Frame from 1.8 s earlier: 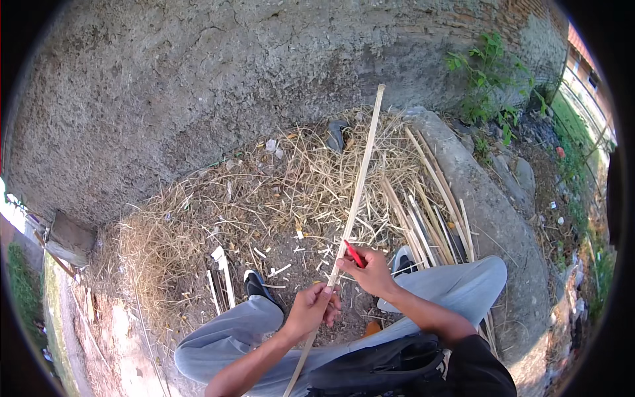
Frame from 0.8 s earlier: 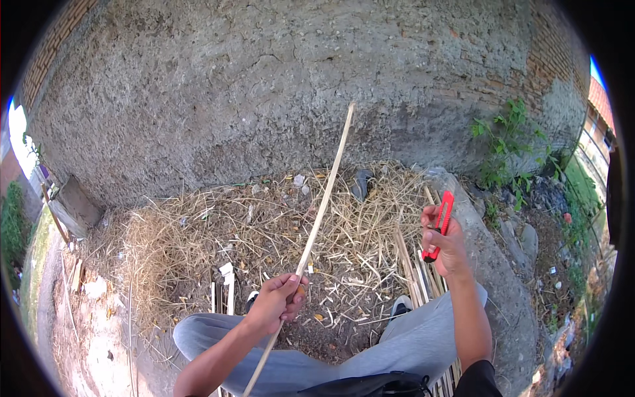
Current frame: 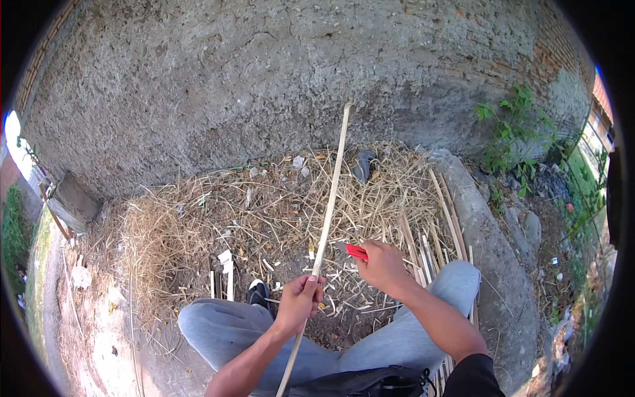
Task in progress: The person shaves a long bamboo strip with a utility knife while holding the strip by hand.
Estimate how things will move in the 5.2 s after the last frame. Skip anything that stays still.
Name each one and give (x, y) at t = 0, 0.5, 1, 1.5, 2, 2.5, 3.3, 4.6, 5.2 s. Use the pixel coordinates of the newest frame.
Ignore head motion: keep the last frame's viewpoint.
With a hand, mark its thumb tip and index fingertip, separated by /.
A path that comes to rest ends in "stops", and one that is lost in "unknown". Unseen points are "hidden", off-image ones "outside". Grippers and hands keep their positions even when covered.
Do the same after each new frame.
long bamboo strip: (323, 240) (357, 244) (373, 240) (383, 240) (369, 245) (355, 247) (371, 266) (346, 257) (345, 259)
red utility knife: (363, 255) (370, 243) (387, 248) (395, 251) (382, 257) (366, 277) (411, 229) (351, 281) (349, 284)
left hand: (313, 278)/(323, 283) (335, 286)/(347, 293) (337, 285)/(349, 289) (336, 289)/(340, 287) (349, 293)/(359, 301) (340, 288)/(349, 299) (341, 310)/(343, 324) (330, 294)/(333, 302) (329, 296)/(332, 304)
right hand: (354, 254)/(365, 255) (347, 252)/(369, 258) (361, 253)/(384, 261) (369, 257)/(392, 265) (367, 260)/(380, 268) (371, 281)/(372, 278) (417, 233)/(418, 235) (350, 287)/(357, 282) (352, 291)/(355, 285)

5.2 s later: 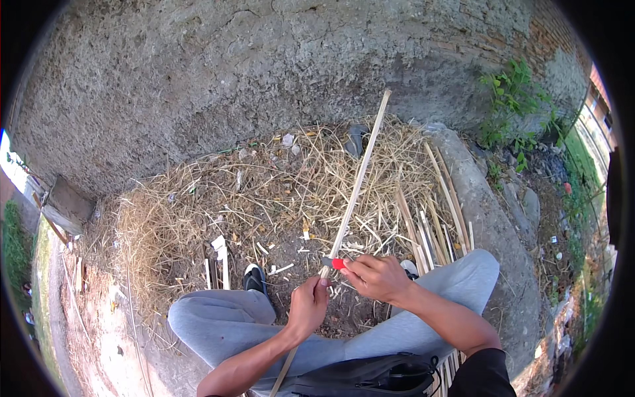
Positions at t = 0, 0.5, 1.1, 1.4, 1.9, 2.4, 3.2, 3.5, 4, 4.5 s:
long bamboo strip: (338, 238) (361, 248) (345, 236) (347, 235) (365, 250) (345, 238) (348, 242) (359, 248) (347, 243) (347, 243)
red utility knife: (344, 266) (399, 214) (350, 266) (353, 263) (409, 217) (351, 264) (359, 254) (406, 222) (353, 267) (359, 258)
left hand: (323, 280)/(327, 288) (333, 300)/(334, 306) (325, 284)/(326, 290) (326, 284)/(327, 292) (325, 305)/(325, 313) (321, 288)/(324, 296) (330, 292)/(330, 300) (328, 302)/(328, 309) (324, 290)/(323, 296) (324, 293)/(324, 298)
right hand: (347, 274)/(350, 266) (394, 217)/(400, 213) (351, 272)/(356, 266) (352, 270)/(357, 263) (404, 218)/(411, 220) (348, 271)/(354, 264) (359, 260)/(366, 255) (398, 222)/(406, 221) (351, 273)/(357, 267) (356, 265)/(363, 259)

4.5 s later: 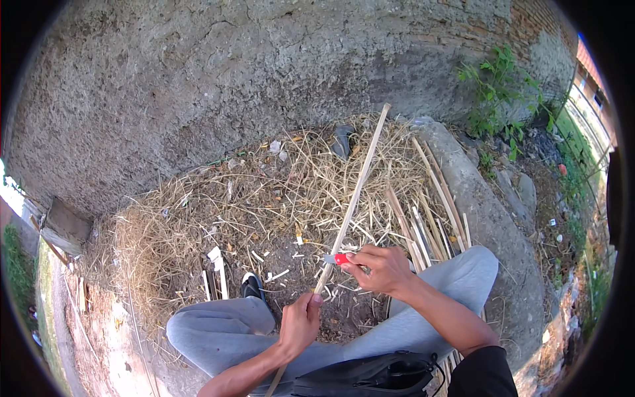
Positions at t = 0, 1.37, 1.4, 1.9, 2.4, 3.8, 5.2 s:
long bamboo strip: (336, 246) (320, 246) (318, 243) (327, 231) (322, 239) (320, 239) (350, 242)
red utility knife: (348, 261) (399, 202) (392, 206) (340, 264) (335, 263) (332, 271) (394, 201)
left hand: (317, 297)/(317, 303) (294, 311)/(302, 322) (292, 307)/(301, 319) (308, 279)/(318, 293) (305, 282)/(311, 298) (306, 287)/(314, 299) (316, 303)/(319, 316)
right hand: (346, 268)/(352, 261) (394, 203)/(398, 204) (387, 207)/(390, 209) (336, 271)/(344, 264) (332, 269)/(339, 264) (329, 279)/(337, 271) (385, 204)/(392, 202)

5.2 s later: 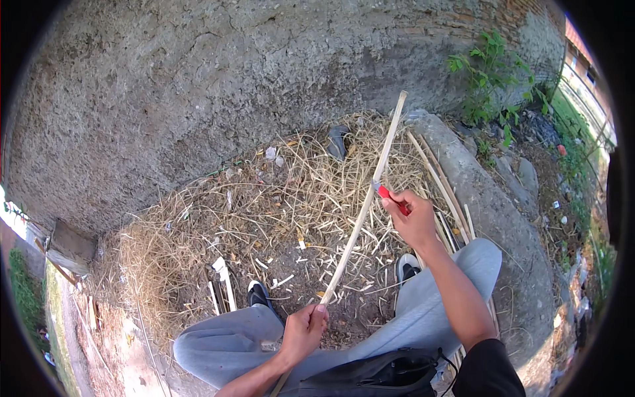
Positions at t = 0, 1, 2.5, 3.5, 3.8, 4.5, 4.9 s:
long bamboo strip: (351, 243) (337, 257) (332, 221) (322, 232) (322, 237) (319, 240) (315, 255)
red utility knife: (393, 199) (373, 212) (407, 214) (396, 243) (394, 243) (388, 239) (350, 263)
left hand: (321, 307)/(325, 320) (308, 337)/(312, 346) (306, 286)/(306, 284) (301, 295)/(307, 300) (300, 295)/(309, 299) (299, 293)/(311, 300) (310, 288)/(321, 296)
right hand: (384, 203)/(391, 200) (371, 216)/(377, 213) (394, 202)/(393, 214) (449, 240)/(402, 257) (445, 243)/(395, 255) (370, 233)/(379, 246) (350, 267)/(358, 264)

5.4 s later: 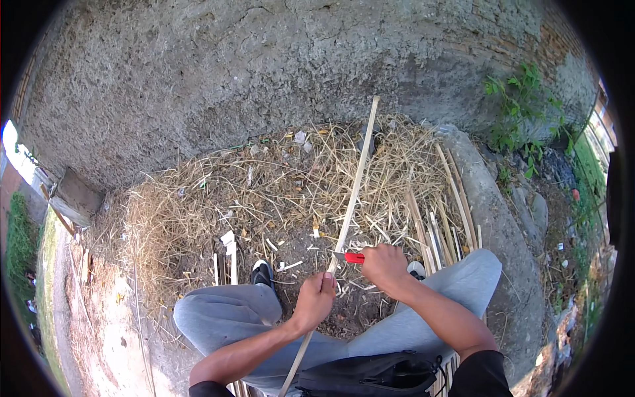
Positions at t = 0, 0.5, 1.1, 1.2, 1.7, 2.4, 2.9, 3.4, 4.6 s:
long bamboo strip: (340, 243) (341, 254) (340, 244) (339, 245) (335, 257) (358, 252) (337, 239) (340, 245) (352, 255)
red utility knife: (361, 259) (367, 243) (369, 245) (366, 250) (361, 253) (402, 212) (359, 257) (361, 253) (389, 222)
left hand: (330, 272)/(333, 284) (334, 275)/(337, 289) (329, 281)/(338, 289) (329, 278)/(339, 283) (329, 277)/(336, 289) (331, 300)/(333, 313) (328, 272)/(333, 279) (333, 269)/(335, 279) (323, 308)/(323, 316)
right hand: (369, 262)/(369, 263) (370, 243)/(372, 247) (373, 242)/(375, 240) (367, 245)/(369, 244) (363, 252)/(363, 255) (406, 215)/(405, 217) (365, 260)/(365, 261) (363, 252)/(364, 255) (391, 221)/(390, 225)

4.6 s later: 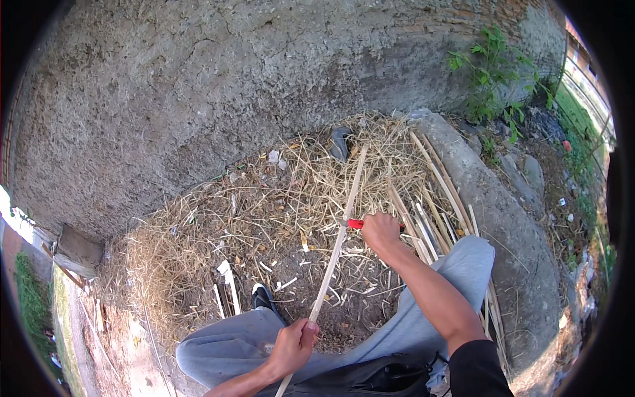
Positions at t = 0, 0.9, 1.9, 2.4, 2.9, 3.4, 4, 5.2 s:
long bamboo strip: (330, 268) (319, 286) (318, 284) (327, 269) (317, 274) (319, 279) (328, 296) (327, 298)
red utility knife: (367, 225) (359, 222) (359, 226) (357, 231) (350, 247) (350, 249) (384, 212) (372, 227)
left hand: (311, 324)/(314, 331) (288, 374)/(291, 382) (277, 374)/(278, 372) (326, 283)/(333, 281) (313, 279)/(326, 282) (317, 283)/(326, 295) (319, 305)/(325, 320) (321, 312)/(327, 325)
right hand: (368, 224)/(369, 228) (362, 222)/(362, 227) (337, 217)/(335, 223) (333, 225)/(331, 233) (344, 244)/(345, 235) (351, 250)/(353, 252) (383, 210)/(385, 213) (371, 224)/(375, 227)

